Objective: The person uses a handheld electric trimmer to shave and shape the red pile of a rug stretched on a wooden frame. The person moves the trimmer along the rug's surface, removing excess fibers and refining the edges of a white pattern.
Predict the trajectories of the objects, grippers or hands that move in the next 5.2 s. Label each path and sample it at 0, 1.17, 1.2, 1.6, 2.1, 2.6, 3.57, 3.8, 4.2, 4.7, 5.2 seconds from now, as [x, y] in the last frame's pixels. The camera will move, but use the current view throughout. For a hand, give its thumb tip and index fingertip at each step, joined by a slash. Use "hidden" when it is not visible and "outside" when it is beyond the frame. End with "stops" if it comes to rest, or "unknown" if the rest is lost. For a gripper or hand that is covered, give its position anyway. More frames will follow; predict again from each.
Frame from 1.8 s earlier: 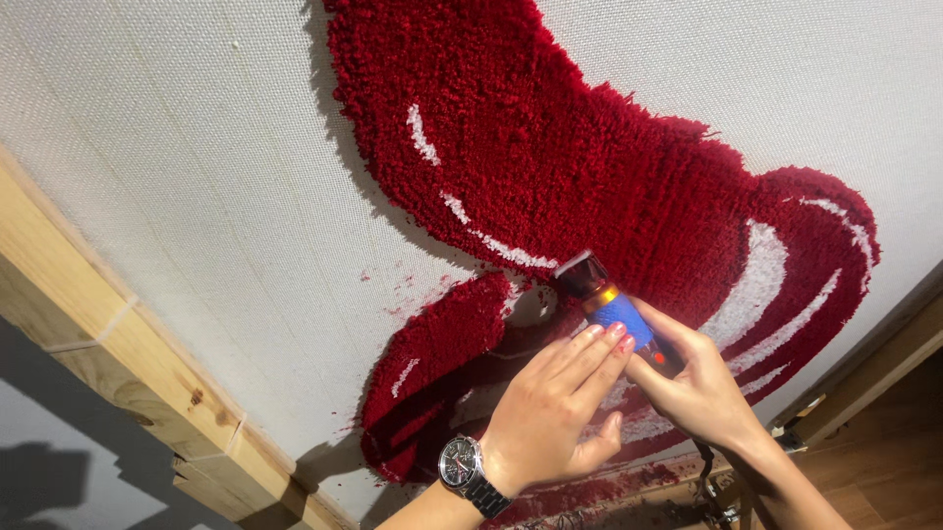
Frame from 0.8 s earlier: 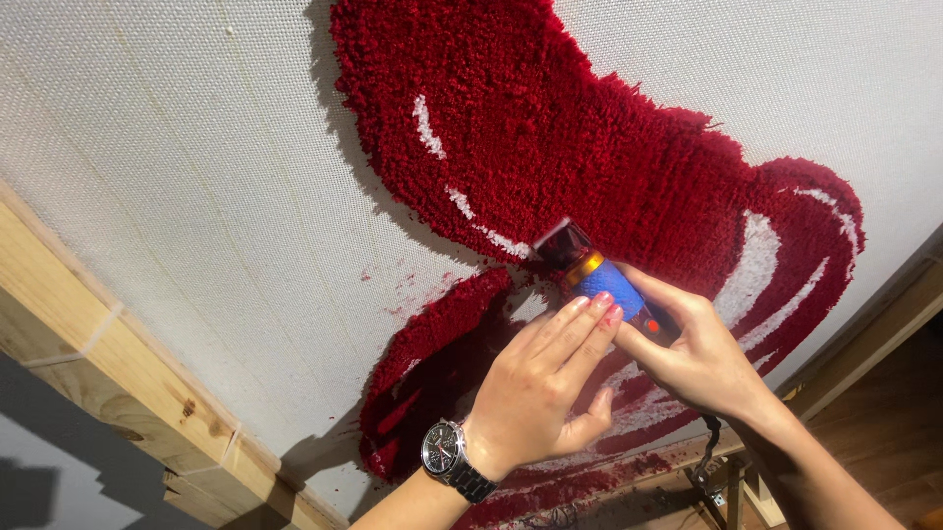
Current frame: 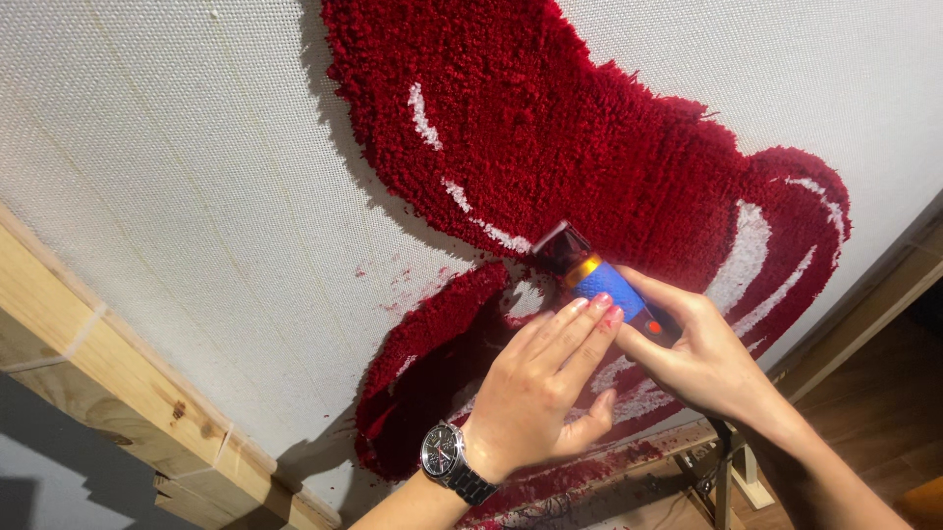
electric trimmer with blue grip: [606, 290] [593, 279] [593, 278] [586, 273] [574, 265] [559, 259] [531, 248] [521, 245] [507, 238] [487, 231] [465, 224]
left hand: [607, 391]/[618, 314] [598, 378]/[602, 303] [597, 377]/[601, 303] [590, 376]/[592, 299] [580, 371]/[581, 293] [567, 368]/[565, 286] [536, 362]/[530, 276] [528, 361]/[522, 275] [512, 356]/[505, 265] [492, 351]/[481, 258] [467, 349]/[455, 253]
right hand: [608, 326]/[604, 270] [594, 315]/[597, 257] [593, 315]/[596, 256] [589, 313]/[594, 250] [574, 305]/[579, 243] [563, 301]/[570, 235] [532, 290]/[545, 223] [526, 287]/[538, 219] [509, 280]/[519, 212] [490, 274]/[499, 205] [470, 269]/[491, 192]

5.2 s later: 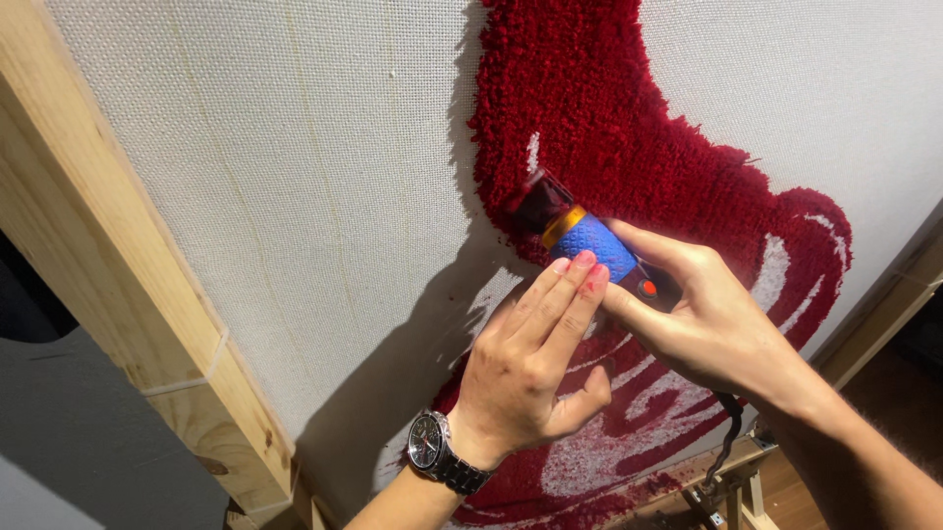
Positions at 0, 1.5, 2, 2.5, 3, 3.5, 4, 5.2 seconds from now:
electric trimmer with blue grip: [592, 250] [560, 231] [617, 257] [604, 237] [590, 219] [571, 193] [600, 212] [639, 262]
left hand: [603, 361]/[601, 274] [579, 359]/[564, 261] [625, 363]/[629, 282] [612, 350]/[615, 264] [602, 336]/[604, 245] [588, 314]/[580, 218] [615, 339]/[609, 240] [647, 362]/[657, 284]
right hand: [595, 290]/[599, 223] [564, 279]/[562, 194] [621, 297]/[622, 232] [606, 276]/[597, 214] [596, 257]/[593, 193] [572, 230]/[563, 171] [606, 264]/[596, 172] [639, 297]/[635, 234]

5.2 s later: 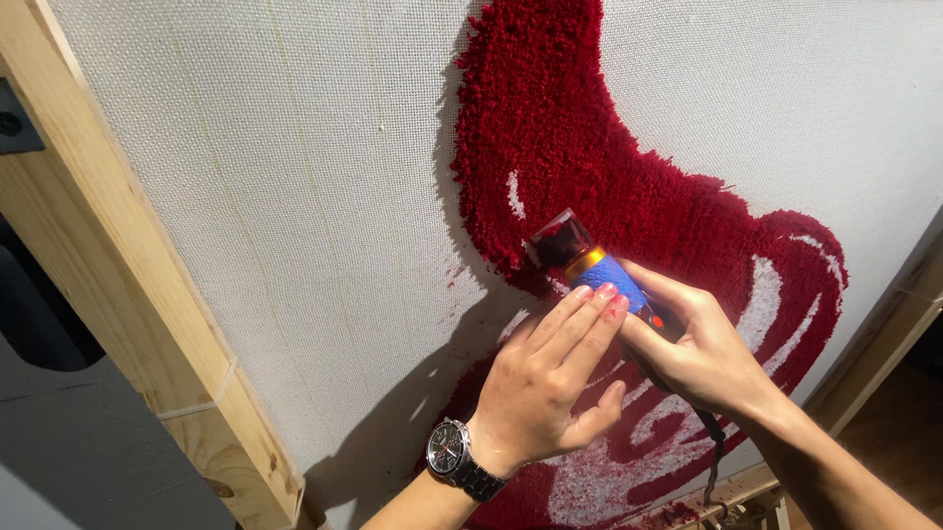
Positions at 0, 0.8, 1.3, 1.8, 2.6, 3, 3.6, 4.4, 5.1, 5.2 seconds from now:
electric trimmer with blue grip: [610, 286] [598, 242] [584, 219] [569, 197] [539, 168] [596, 204] [600, 185] [548, 141] [656, 174] [657, 177]
left hand: [619, 380]/[622, 306] [606, 348]/[608, 263] [591, 328]/[593, 237] [577, 316]/[576, 219] [552, 299]/[541, 192] [611, 332]/[607, 229] [611, 310]/[614, 207] [567, 287]/[557, 168] [654, 303]/[668, 204] [656, 302]/[671, 204]
right hand: [613, 318]/[610, 259] [603, 280]/[601, 221] [584, 251]/[565, 209] [564, 227]/[542, 191] [534, 201]/[527, 150] [598, 240]/[584, 179] [599, 218]/[577, 174] [548, 181]/[533, 122] [667, 213]/[634, 155] [667, 215]/[640, 154]

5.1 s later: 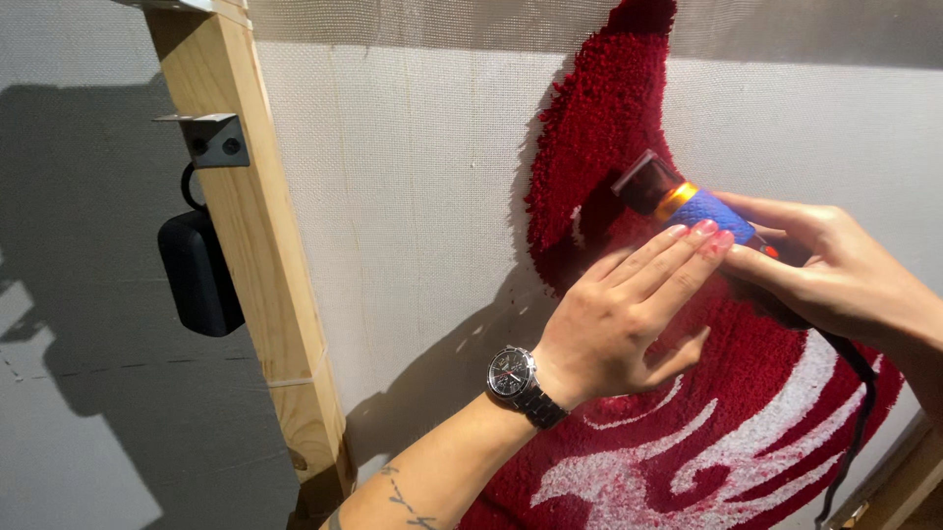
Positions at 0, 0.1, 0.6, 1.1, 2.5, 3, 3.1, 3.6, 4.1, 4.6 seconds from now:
electric trimmer with blue grip: [710, 219] [711, 222] [706, 217] [706, 228] [709, 206] [705, 184] [705, 180] [709, 167] [710, 150] [712, 125]
left hand: [705, 333]/[721, 244] [707, 331]/[724, 245] [705, 321]/[721, 237] [704, 335]/[722, 247] [704, 314]/[719, 220] [692, 293]/[713, 198] [693, 292]/[712, 195] [687, 287]/[712, 181] [693, 265]/[715, 163] [694, 243]/[718, 140]
right hand: [719, 254]/[690, 202] [719, 256]/[696, 202] [711, 243]/[690, 204] [711, 260]/[691, 209] [708, 228]/[676, 202] [702, 204]/[666, 184] [704, 201]/[669, 181] [705, 182]/[665, 167] [703, 164]/[663, 153] [707, 141]/[668, 128]

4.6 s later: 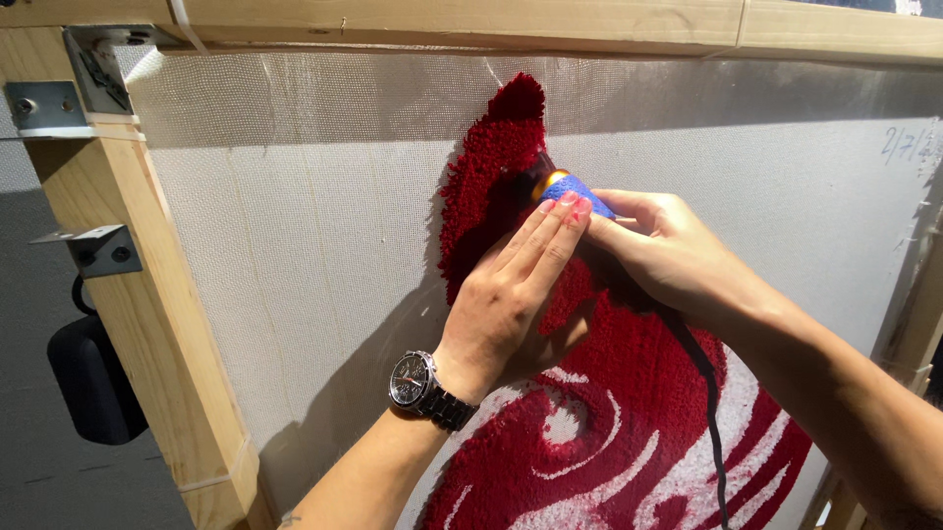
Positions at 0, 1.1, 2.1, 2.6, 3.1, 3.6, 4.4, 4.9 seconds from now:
electric trimmer with blue grip: [579, 199] [587, 200] [578, 158] [574, 139] [592, 126] [625, 153] [607, 129] [592, 106]
left hand: [584, 302]/[582, 214] [597, 310]/[596, 215] [581, 261]/[588, 168] [571, 242]/[583, 154] [607, 248]/[604, 146] [640, 269]/[645, 167] [630, 239]/[627, 138] [618, 230]/[607, 124]
right hand: [575, 213]/[549, 200] [585, 215]/[556, 201] [571, 167]/[542, 175] [564, 142]/[542, 167] [588, 147]/[566, 124] [624, 162]/[592, 146] [606, 140]/[578, 136] [589, 124]/[562, 112]

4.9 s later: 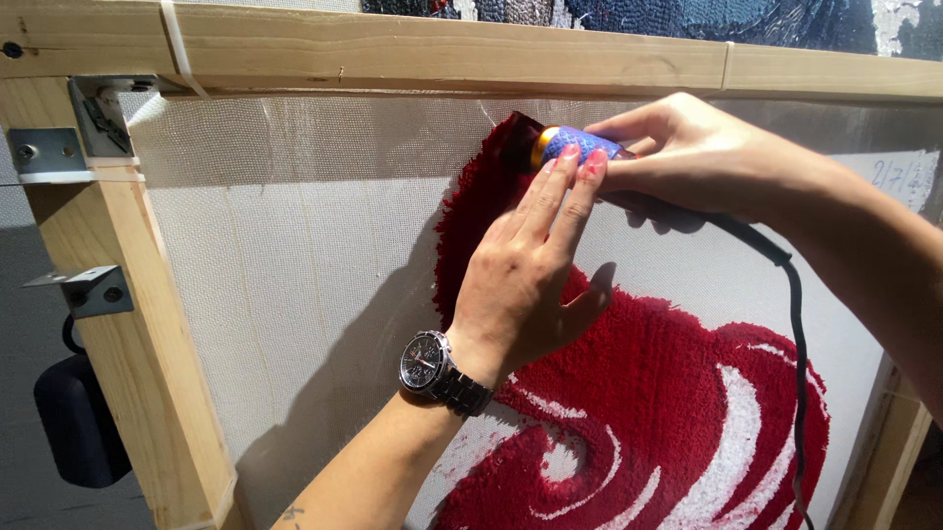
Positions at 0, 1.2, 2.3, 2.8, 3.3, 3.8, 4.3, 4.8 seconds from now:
electric trimmer with blue grip: [579, 149] [593, 133] [598, 197] [570, 189] [551, 181] [592, 236] [569, 235] [539, 228]
left hand: [608, 270]/[594, 167] [650, 261]/[623, 151] [632, 320]/[620, 222] [611, 310]/[590, 213] [596, 303]/[568, 206] [629, 354]/[614, 264] [604, 357]/[590, 262] [585, 345]/[556, 254]
right hand: [577, 166]/[551, 153] [607, 160]/[572, 129] [599, 221]/[562, 187] [569, 214]/[541, 187] [548, 208]/[523, 186] [594, 265]/[559, 236] [572, 262]/[536, 232] [541, 255]/[516, 227]

